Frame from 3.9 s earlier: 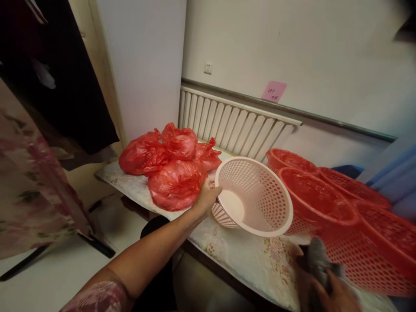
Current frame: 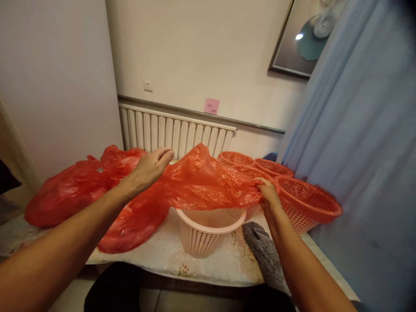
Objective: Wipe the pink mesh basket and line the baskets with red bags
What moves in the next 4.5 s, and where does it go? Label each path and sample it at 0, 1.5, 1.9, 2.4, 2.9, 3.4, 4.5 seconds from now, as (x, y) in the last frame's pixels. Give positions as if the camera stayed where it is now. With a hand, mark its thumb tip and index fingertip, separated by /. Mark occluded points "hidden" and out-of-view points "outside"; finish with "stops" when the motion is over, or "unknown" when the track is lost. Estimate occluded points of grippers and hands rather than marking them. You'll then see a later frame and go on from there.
empty red plastic bag: (205, 182) (179, 163) (192, 186) (207, 200) (201, 200) (203, 205) (204, 211)
left hand: (172, 152)/(174, 153) (147, 120)/(148, 120) (226, 182)/(226, 190) (180, 166)/(188, 158) (187, 167)/(189, 168) (190, 171)/(190, 173) (204, 192)/(202, 191)
right hand: (255, 185)/(252, 181) (233, 190)/(231, 185) (233, 166)/(226, 169) (239, 193)/(236, 185) (226, 192)/(223, 179) (215, 181)/(214, 186) unknown

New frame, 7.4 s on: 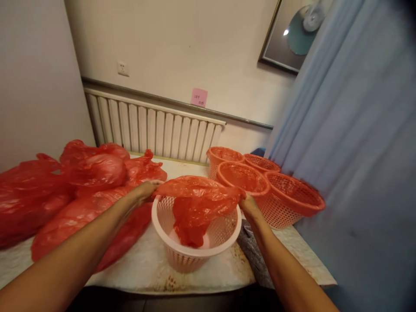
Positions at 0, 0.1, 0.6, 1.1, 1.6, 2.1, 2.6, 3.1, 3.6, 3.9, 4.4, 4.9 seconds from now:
empty red plastic bag: (196, 205) (196, 205) (198, 207) (198, 207) (198, 213) (198, 214) (198, 214) (198, 213) (197, 213) (198, 214) (198, 215) (196, 218)
left hand: (166, 189)/(167, 185) (165, 191)/(166, 186) (162, 203)/(166, 193) (154, 205)/(161, 203) (154, 223)/(159, 222) (149, 237)/(155, 237) (152, 248)/(156, 250) (158, 253)/(162, 252) (167, 252)/(174, 253) (166, 259)/(172, 263) (169, 261)/(173, 265) (165, 268)/(172, 262)
right hand: (233, 195)/(232, 189) (236, 197)/(235, 188) (242, 205)/(238, 203) (247, 227)/(242, 226) (245, 246)/(238, 246) (243, 248)/(239, 244) (241, 249)/(235, 248) (239, 250)/(235, 250) (238, 248)/(233, 248) (236, 250)/(233, 251) (234, 250)/(229, 252) (244, 247)/(239, 244)

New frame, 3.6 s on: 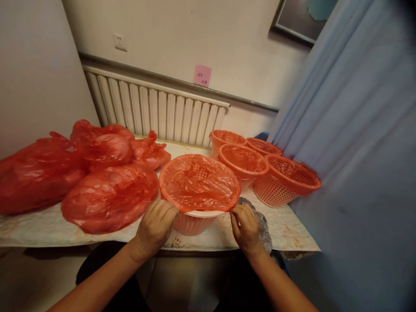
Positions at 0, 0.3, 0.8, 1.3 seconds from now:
left hand: (173, 212)/(179, 213) (173, 217)/(178, 221) (175, 221)/(178, 224) (172, 223)/(177, 219)

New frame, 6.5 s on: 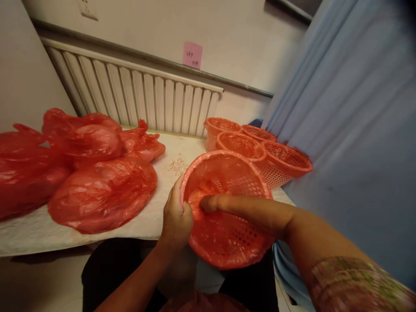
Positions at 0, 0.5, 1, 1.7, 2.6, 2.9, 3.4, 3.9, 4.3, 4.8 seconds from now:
pink mesh basket: (224, 209) (212, 189) (205, 185) (207, 186) (208, 190) stops
empty red plastic bag: (223, 211) (212, 188) (206, 178) (207, 177) (208, 180) stops
left hand: (187, 204)/(187, 173) (177, 181)/(176, 160) (177, 170)/(176, 155) (210, 203)/(210, 203) (202, 203)/(200, 208) (198, 208)/(207, 201) (188, 204)/(193, 204) (207, 209)/(209, 206) stops

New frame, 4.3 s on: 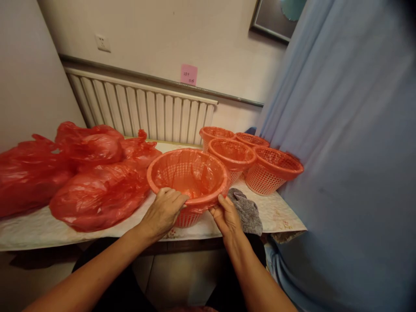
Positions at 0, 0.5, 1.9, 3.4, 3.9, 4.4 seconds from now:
left hand: (184, 202)/(188, 203) (185, 203)/(188, 202) (173, 199)/(177, 196) (189, 198)/(188, 204) (183, 204)/(183, 201) (180, 202)/(178, 203)
right hand: (217, 195)/(216, 190) (212, 200)/(212, 201) (203, 201)/(208, 200) (219, 195)/(219, 189) (184, 203)/(191, 203) (202, 200)/(200, 197)

